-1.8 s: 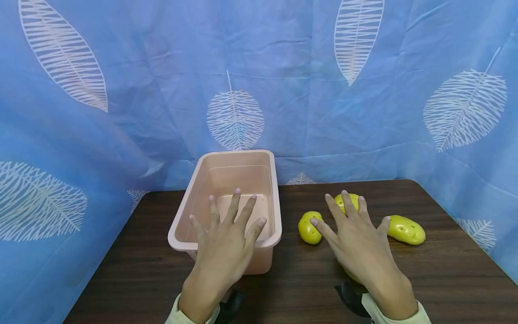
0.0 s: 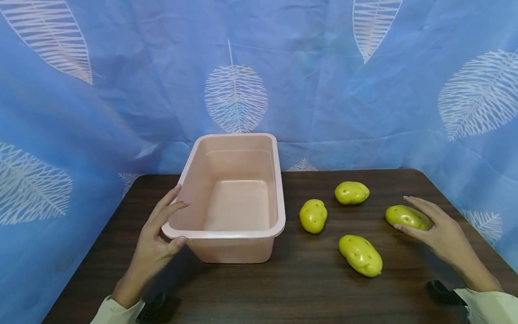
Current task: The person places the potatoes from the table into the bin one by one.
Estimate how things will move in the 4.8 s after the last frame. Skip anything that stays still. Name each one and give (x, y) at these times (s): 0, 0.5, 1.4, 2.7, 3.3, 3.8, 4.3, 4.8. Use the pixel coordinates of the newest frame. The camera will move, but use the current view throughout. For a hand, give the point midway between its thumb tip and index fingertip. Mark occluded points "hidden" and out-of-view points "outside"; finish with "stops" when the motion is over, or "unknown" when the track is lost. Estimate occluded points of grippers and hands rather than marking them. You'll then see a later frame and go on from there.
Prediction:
yellow potato: (408, 219) (408, 219) (408, 216) (363, 188) (300, 167) (231, 152) (203, 144) (209, 152)
right hand: (407, 210) (405, 211) (404, 209) (362, 182) (301, 157) (241, 135) (215, 130) (221, 138)

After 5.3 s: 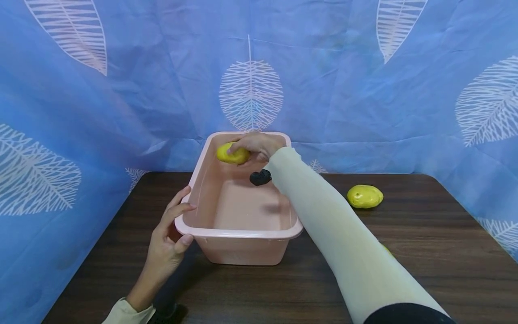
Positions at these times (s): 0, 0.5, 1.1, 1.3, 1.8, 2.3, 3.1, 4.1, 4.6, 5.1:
yellow potato: (232, 153) (252, 204) stops
right hand: (235, 149) (236, 148) (261, 124) (281, 125) (327, 148) (371, 168) (374, 184) (361, 194) (361, 194) (365, 187)

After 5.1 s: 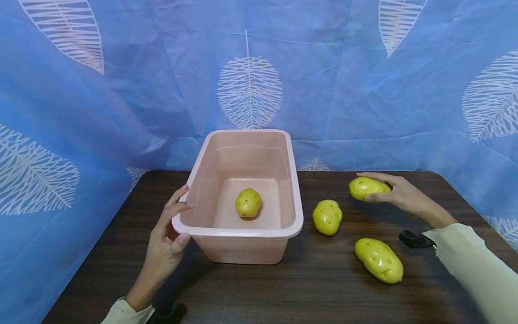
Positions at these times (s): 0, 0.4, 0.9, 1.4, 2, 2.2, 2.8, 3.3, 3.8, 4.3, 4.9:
yellow potato: (369, 189) (368, 179) (362, 168) (332, 145) (275, 138) (261, 135) (237, 134) (234, 150) (228, 156) (227, 158) (256, 185)
right hand: (367, 185) (366, 174) (357, 163) (326, 141) (269, 131) (256, 129) (236, 127) (236, 147) (233, 156) (234, 158) (234, 142)

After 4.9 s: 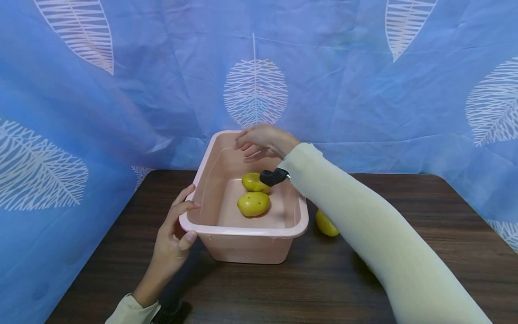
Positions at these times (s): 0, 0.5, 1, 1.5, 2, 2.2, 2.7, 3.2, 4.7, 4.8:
long yellow potato: (383, 261) (383, 261) (383, 261) (383, 261) (383, 261) (383, 261) (383, 261) (380, 258) (397, 218) (393, 213)
right hand: (240, 144) (265, 137) (306, 145) (343, 170) (380, 210) (387, 219) (392, 240) (380, 252) (397, 212) (394, 207)

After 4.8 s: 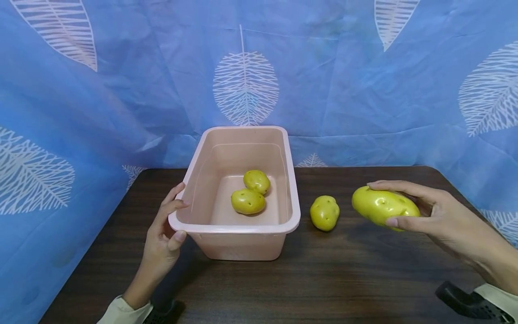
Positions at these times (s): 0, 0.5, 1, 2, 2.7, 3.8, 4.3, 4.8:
long yellow potato: (386, 207) (355, 192) (318, 176) (235, 143) (226, 145) (223, 222) stops
right hand: (387, 200) (356, 183) (317, 168) (234, 133) (226, 138) (233, 141) (243, 127) (278, 123)

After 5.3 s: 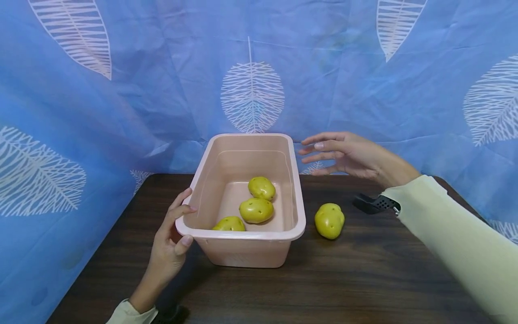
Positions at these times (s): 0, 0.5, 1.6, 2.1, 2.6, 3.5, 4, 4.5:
yellow potato: (329, 221) (329, 221) (329, 221) (328, 217) (328, 216) (345, 206) (351, 197) (343, 185)
right hand: (314, 146) (347, 175) (338, 208) (327, 216) (325, 218) (340, 203) (346, 191) (336, 177)

